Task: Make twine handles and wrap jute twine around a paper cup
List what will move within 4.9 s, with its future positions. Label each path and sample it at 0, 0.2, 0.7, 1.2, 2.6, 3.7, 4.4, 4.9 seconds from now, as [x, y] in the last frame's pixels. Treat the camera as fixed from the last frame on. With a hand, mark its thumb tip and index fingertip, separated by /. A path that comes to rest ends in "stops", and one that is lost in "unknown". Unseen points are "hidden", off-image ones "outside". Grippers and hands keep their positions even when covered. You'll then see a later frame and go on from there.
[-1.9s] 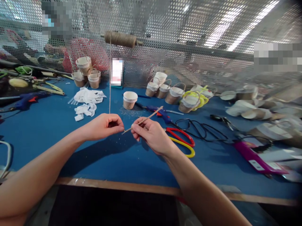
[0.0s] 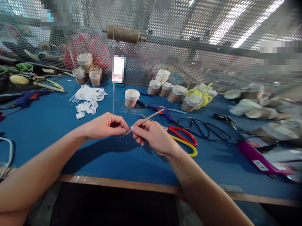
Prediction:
thin twine-wrapped handle piece: [145, 121] [145, 121] [145, 122] [146, 122] [147, 121] [142, 120] [138, 114] [141, 118]
jute twine strand from spool: [114, 94] [114, 94] [114, 95] [114, 95] [114, 95] [113, 93] [111, 88] [112, 89]
left hand: [126, 131]/[128, 134] [126, 131]/[129, 134] [125, 132]/[129, 133] [125, 132]/[128, 133] [127, 130]/[128, 134] [127, 131]/[126, 135] [126, 127]/[122, 131] [126, 127]/[123, 131]
right hand: [129, 127]/[132, 131] [130, 128]/[133, 132] [130, 129]/[134, 131] [131, 129]/[133, 131] [130, 129]/[133, 131] [129, 129]/[131, 131] [126, 125]/[128, 126] [126, 126]/[129, 129]

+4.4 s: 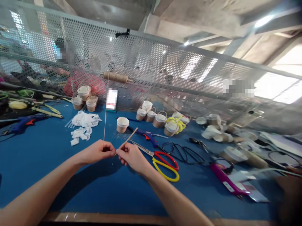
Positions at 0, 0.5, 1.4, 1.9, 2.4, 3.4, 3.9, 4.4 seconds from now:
thin twine-wrapped handle piece: [126, 141] [129, 145] [131, 148] stops

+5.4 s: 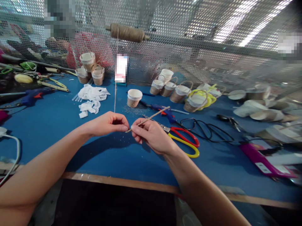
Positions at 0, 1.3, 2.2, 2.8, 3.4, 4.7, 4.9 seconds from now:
thin twine-wrapped handle piece: [148, 119] [147, 118] [148, 120] [145, 117] [143, 120] [138, 118] [137, 117]
jute twine strand from spool: [115, 94] [117, 94] [118, 94] [118, 95] [118, 95] [119, 91] [122, 92]
left hand: [129, 129]/[127, 131] [130, 129]/[129, 132] [131, 131]/[127, 129] [130, 133]/[127, 130] [128, 133]/[128, 130] [131, 131]/[137, 135] [130, 133]/[137, 137]
right hand: [130, 126]/[133, 129] [129, 127]/[133, 130] [129, 130]/[132, 131] [126, 132]/[130, 132] [130, 130]/[132, 132] [134, 124]/[138, 131] [137, 119]/[137, 130]

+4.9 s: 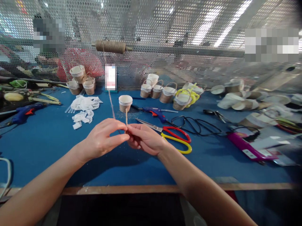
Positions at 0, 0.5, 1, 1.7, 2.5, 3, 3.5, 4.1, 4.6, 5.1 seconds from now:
thin twine-wrapped handle piece: [127, 122] [106, 113] [104, 137] [107, 145] [113, 132] [108, 126] [110, 128] [99, 139] [99, 132] [108, 127]
red and yellow handled scissors: [166, 132] [166, 132] [166, 132] [165, 132] [156, 132] [147, 137] [147, 139] [145, 137] stops
jute twine strand from spool: [111, 100] [115, 100] [118, 100] [114, 99] [106, 101] [103, 100] [104, 101] [104, 100] [103, 100] [107, 102]
left hand: [122, 138]/[130, 141] [106, 137]/[109, 148] [117, 125]/[114, 125] [123, 125]/[117, 126] [116, 133]/[112, 132] [111, 127]/[107, 126] [115, 132]/[111, 129] [118, 127]/[115, 125] [116, 124]/[113, 122] [114, 132]/[114, 128]
right hand: [126, 124]/[129, 134] [123, 127]/[120, 132] [139, 116]/[139, 118] [170, 138]/[163, 128] [149, 138]/[147, 128] [139, 144]/[138, 131] [138, 149]/[138, 134] [137, 145]/[137, 131] stops

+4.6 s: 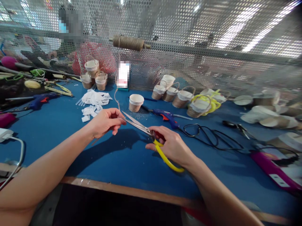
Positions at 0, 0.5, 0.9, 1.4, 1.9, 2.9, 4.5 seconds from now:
thin twine-wrapped handle piece: [107, 127] [116, 125] [117, 125] [117, 124] [122, 128] [133, 138] [115, 137]
left hand: [125, 122]/[122, 120] [122, 130]/[122, 127] [121, 131]/[122, 130] [122, 129]/[121, 128] [126, 129]/[124, 130] [136, 140]/[131, 139] [134, 132]/[132, 130]
right hand: [144, 146]/[146, 133] [145, 147]/[146, 131] [147, 147]/[147, 130] [148, 146]/[149, 135] [155, 139]/[156, 126] [135, 137]/[134, 140] [168, 115]/[168, 113]

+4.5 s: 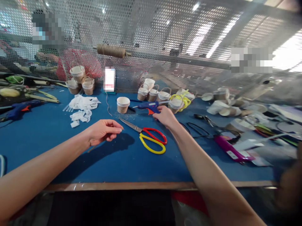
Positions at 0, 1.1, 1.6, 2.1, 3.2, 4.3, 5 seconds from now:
blue hot glue gun: [151, 109] [145, 126] [145, 126] [146, 127] stops
left hand: [123, 131]/[121, 129] [116, 125]/[114, 123] stops
right hand: [151, 113]/[151, 112] [137, 131]/[136, 131] [137, 131]/[137, 133] [137, 130]/[138, 133] [137, 130]/[138, 131] stops

